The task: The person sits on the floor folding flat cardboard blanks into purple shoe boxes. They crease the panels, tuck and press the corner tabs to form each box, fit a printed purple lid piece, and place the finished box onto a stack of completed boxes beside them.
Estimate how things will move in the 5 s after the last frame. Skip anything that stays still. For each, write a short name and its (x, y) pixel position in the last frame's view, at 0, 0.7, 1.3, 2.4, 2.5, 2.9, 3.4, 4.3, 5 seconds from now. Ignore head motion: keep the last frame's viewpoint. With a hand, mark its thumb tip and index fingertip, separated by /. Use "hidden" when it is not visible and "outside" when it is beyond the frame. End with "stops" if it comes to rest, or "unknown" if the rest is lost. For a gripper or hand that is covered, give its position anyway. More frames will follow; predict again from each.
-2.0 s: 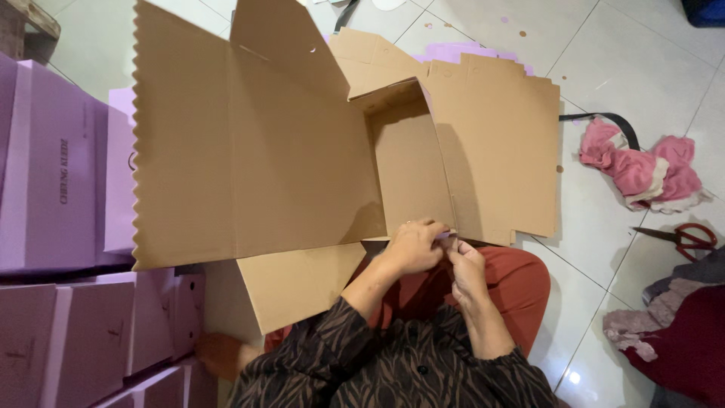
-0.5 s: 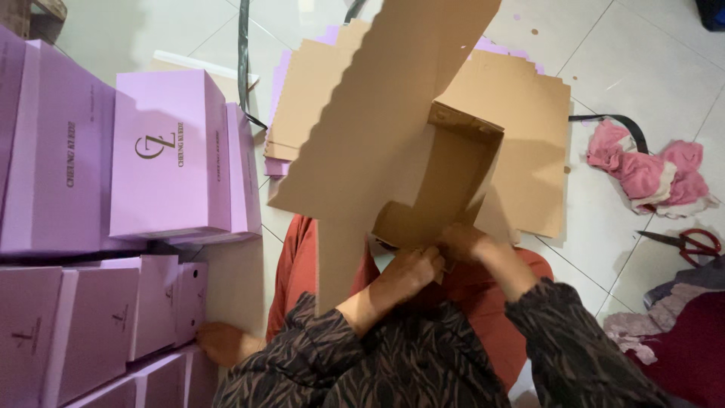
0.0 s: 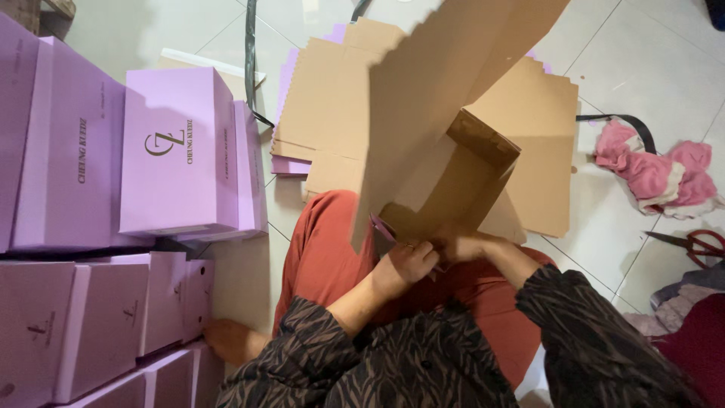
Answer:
purple cardboard shoe box: (433, 153) (431, 146) (411, 132) (472, 172) (475, 173) (496, 179) (463, 173) (490, 169) (484, 169)
left hand: (427, 265)/(427, 261) (415, 251)/(416, 246) (419, 251)/(424, 248) (408, 223)/(414, 207) (410, 225)/(419, 209) (421, 239)/(420, 230) (423, 205)/(422, 164) (434, 223)/(423, 188) (420, 246)/(426, 220)
right hand: (442, 257)/(434, 254) (431, 253)/(436, 248) (435, 259)/(436, 250) (486, 274)/(488, 270) (490, 277)/(492, 275) (484, 279)/(485, 266) (479, 289)/(482, 284) (450, 242)/(449, 231) (444, 224)/(436, 226)

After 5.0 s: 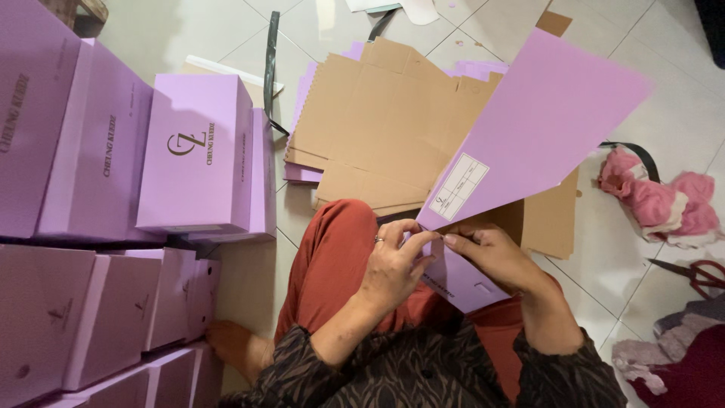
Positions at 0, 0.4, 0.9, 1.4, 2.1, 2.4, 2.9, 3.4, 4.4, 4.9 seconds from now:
purple cardboard shoe box: (493, 187) (493, 188) (455, 178) (483, 182) (506, 204) (470, 217) (458, 216) (436, 165) (360, 194) (355, 197)
left hand: (427, 259)/(434, 233) (427, 261)/(434, 238) (421, 261)/(418, 253) (428, 257)/(422, 243) (450, 249)/(432, 207) (440, 231)/(446, 176) (433, 198)/(423, 162) (409, 170)/(382, 128) (429, 246)/(432, 243) (428, 247)/(428, 244)
right hand: (451, 239)/(443, 241) (451, 241)/(443, 234) (432, 242)/(436, 245) (446, 245)/(440, 240) (453, 286)/(444, 263) (456, 285)/(454, 273) (454, 303)/(449, 294) (463, 256)/(456, 246) (448, 239)/(450, 244) (435, 248)/(451, 238)

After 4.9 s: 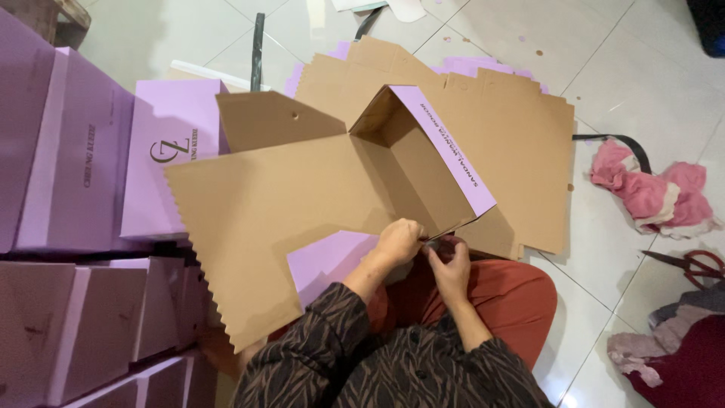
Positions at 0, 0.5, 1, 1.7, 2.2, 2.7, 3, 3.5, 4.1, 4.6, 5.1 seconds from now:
left hand: (421, 245)/(421, 242) (421, 248)/(429, 240) (420, 242)/(426, 237) (420, 233)/(423, 233) (413, 237)/(417, 237) (426, 235)/(428, 230) (426, 229)/(425, 227) (418, 227)/(423, 224) (419, 231)/(429, 224) (425, 236)/(427, 231) (419, 240)/(429, 228)
right hand: (428, 246)/(443, 236) (428, 243)/(445, 236) (432, 246)/(439, 246) (428, 245)/(435, 246) (424, 247)/(430, 247) (429, 238)/(438, 244) (430, 236)/(440, 240) (428, 236)/(434, 238) (427, 237)/(433, 238) (430, 234)/(435, 238) (425, 236)/(427, 238)

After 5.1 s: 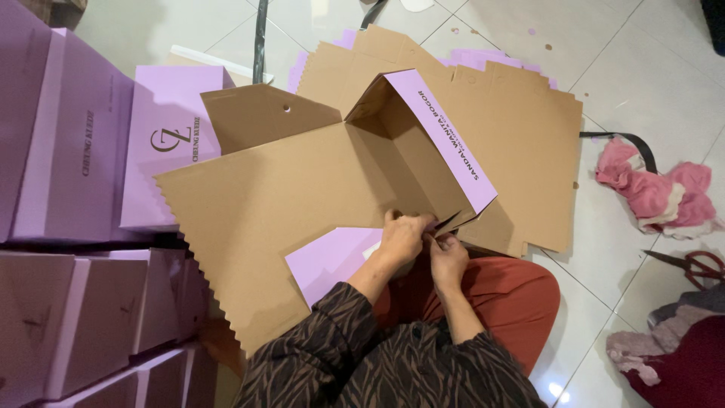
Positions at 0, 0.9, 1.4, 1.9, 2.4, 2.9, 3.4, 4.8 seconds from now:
purple cardboard shoe box: (342, 193) (374, 190) (431, 166) (459, 205) (473, 187) (461, 187) (455, 184) (486, 206)
left hand: (422, 235)/(432, 224) (441, 265)/(441, 262) (443, 266)/(438, 265) (410, 291)/(404, 283) (401, 276)/(397, 278) (392, 272)/(387, 273) (393, 262)/(393, 263) (347, 189)/(344, 173)
right hand: (428, 231)/(430, 233) (437, 254)/(431, 259) (443, 259)/(437, 259) (400, 288)/(393, 259) (409, 265)/(397, 260) (399, 267)/(392, 268) (526, 214)/(533, 201) (636, 264)/(597, 238)

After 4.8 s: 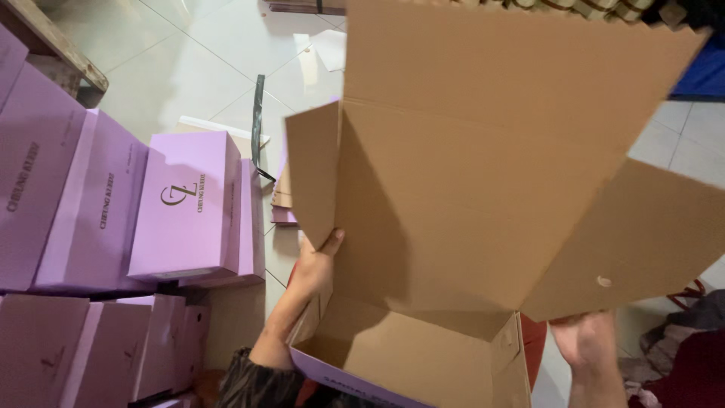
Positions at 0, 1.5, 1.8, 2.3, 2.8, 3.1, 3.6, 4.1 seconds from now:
purple cardboard shoe box: (464, 238) (449, 242) (447, 237) (448, 238) (452, 239) (450, 239) (454, 235) (434, 296)
left hand: (338, 230)/(334, 216) (327, 250)/(362, 173) (323, 258)/(372, 218) (364, 283)/(377, 228) (372, 259)/(375, 219) (369, 262)/(373, 222) (374, 244)/(335, 146) (364, 208)/(353, 190)
right hand: (606, 283)/(570, 261) (519, 272)/(606, 192) (546, 297)/(560, 231) (580, 331)/(544, 268) (575, 290)/(543, 250) (572, 290)/(539, 251) (565, 271)/(598, 197) (548, 241)/(568, 228)

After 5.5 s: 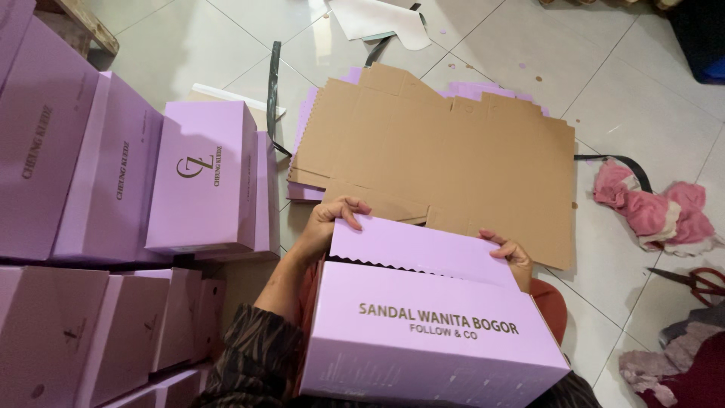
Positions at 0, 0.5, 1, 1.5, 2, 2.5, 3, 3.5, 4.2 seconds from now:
purple cardboard shoe box: (431, 312) (430, 308) (425, 309) (429, 317) (430, 322) (424, 330) (426, 343) (422, 341) (394, 319)
left hand: (358, 228)/(357, 229) (362, 244)/(360, 213) (359, 232)/(349, 220) (348, 271)/(349, 272) (326, 280)/(318, 229) (322, 305)/(313, 233) (311, 325)/(323, 267) (300, 357)/(318, 281) (333, 322)/(340, 255)
right hand: (485, 255)/(495, 258) (479, 268)/(478, 246) (470, 259)/(476, 251) (518, 305)/(536, 301) (531, 303)/(542, 277) (535, 317)/(527, 266) (540, 360)/(530, 299) (534, 342)/(544, 288) (501, 362)/(497, 312)

